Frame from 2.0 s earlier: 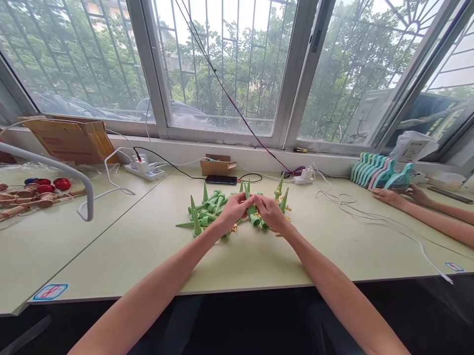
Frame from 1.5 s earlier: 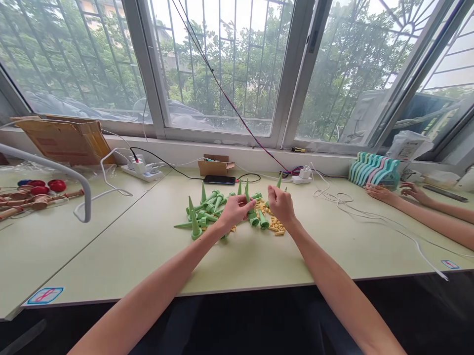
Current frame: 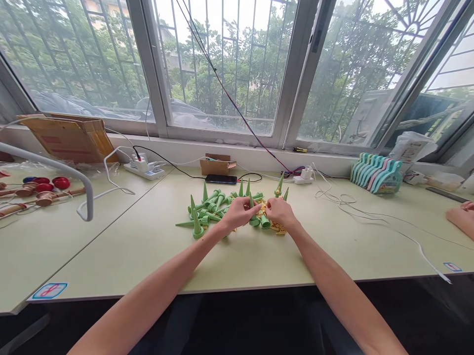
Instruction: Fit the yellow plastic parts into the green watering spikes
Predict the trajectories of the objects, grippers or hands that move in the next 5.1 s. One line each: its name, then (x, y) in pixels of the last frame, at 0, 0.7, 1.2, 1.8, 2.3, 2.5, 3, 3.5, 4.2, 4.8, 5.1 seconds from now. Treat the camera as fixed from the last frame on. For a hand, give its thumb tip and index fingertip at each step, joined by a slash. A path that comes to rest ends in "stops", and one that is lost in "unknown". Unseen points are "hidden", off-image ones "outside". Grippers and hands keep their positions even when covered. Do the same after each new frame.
green watering spike: (251, 201) (249, 206) (247, 207) (248, 217) (248, 217) (248, 217) (248, 217) (248, 217) (248, 217) (253, 208) (256, 210)
left hand: (263, 206)/(257, 212) (258, 206)/(252, 214) (261, 204)/(253, 210) (245, 188)/(247, 196) (253, 193)/(252, 199) (254, 194)/(252, 200) (253, 196)/(249, 205) (251, 193)/(246, 204) (262, 203)/(253, 209) (262, 214)/(256, 216) (264, 218)/(254, 221)
right hand: (268, 209)/(268, 210) (268, 205)/(268, 207) (265, 199)/(264, 200) (260, 197)/(258, 200) (255, 200)/(252, 203) (255, 200)/(252, 202) (255, 199)/(252, 202) (256, 198)/(254, 201) (258, 197)/(256, 199) (260, 193)/(259, 197) (261, 193)/(259, 197)

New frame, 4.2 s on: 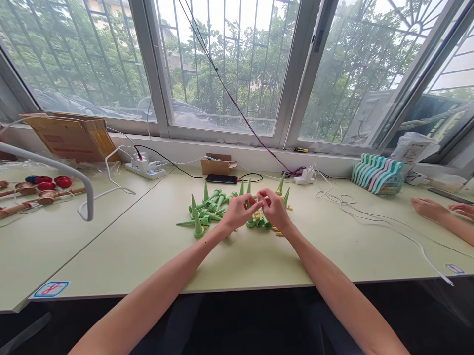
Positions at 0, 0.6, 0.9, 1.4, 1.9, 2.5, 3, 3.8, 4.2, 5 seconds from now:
green watering spike: (247, 205) (254, 208) (256, 210) (255, 210) (248, 199) (244, 197) stops
left hand: (263, 203)/(254, 209) (263, 214)/(257, 216) (265, 218)/(255, 221) (261, 216)/(254, 219) (257, 203)/(245, 210) (258, 198)/(251, 204) stops

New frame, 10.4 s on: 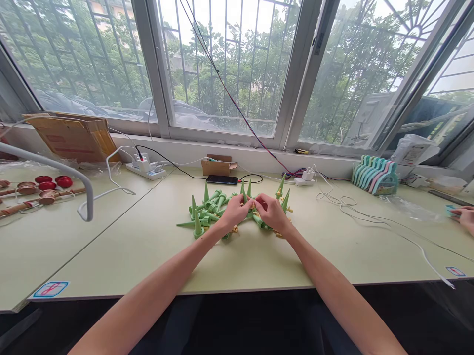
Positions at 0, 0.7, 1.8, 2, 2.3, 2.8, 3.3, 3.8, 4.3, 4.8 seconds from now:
right hand: (255, 202)/(255, 207) (255, 201)/(256, 208) (255, 199)/(264, 211) (255, 199)/(264, 211) (256, 196)/(263, 210) (254, 200)/(258, 208) (255, 198)/(265, 210) (255, 200)/(258, 208) (256, 197)/(265, 210) (255, 200)/(258, 208)

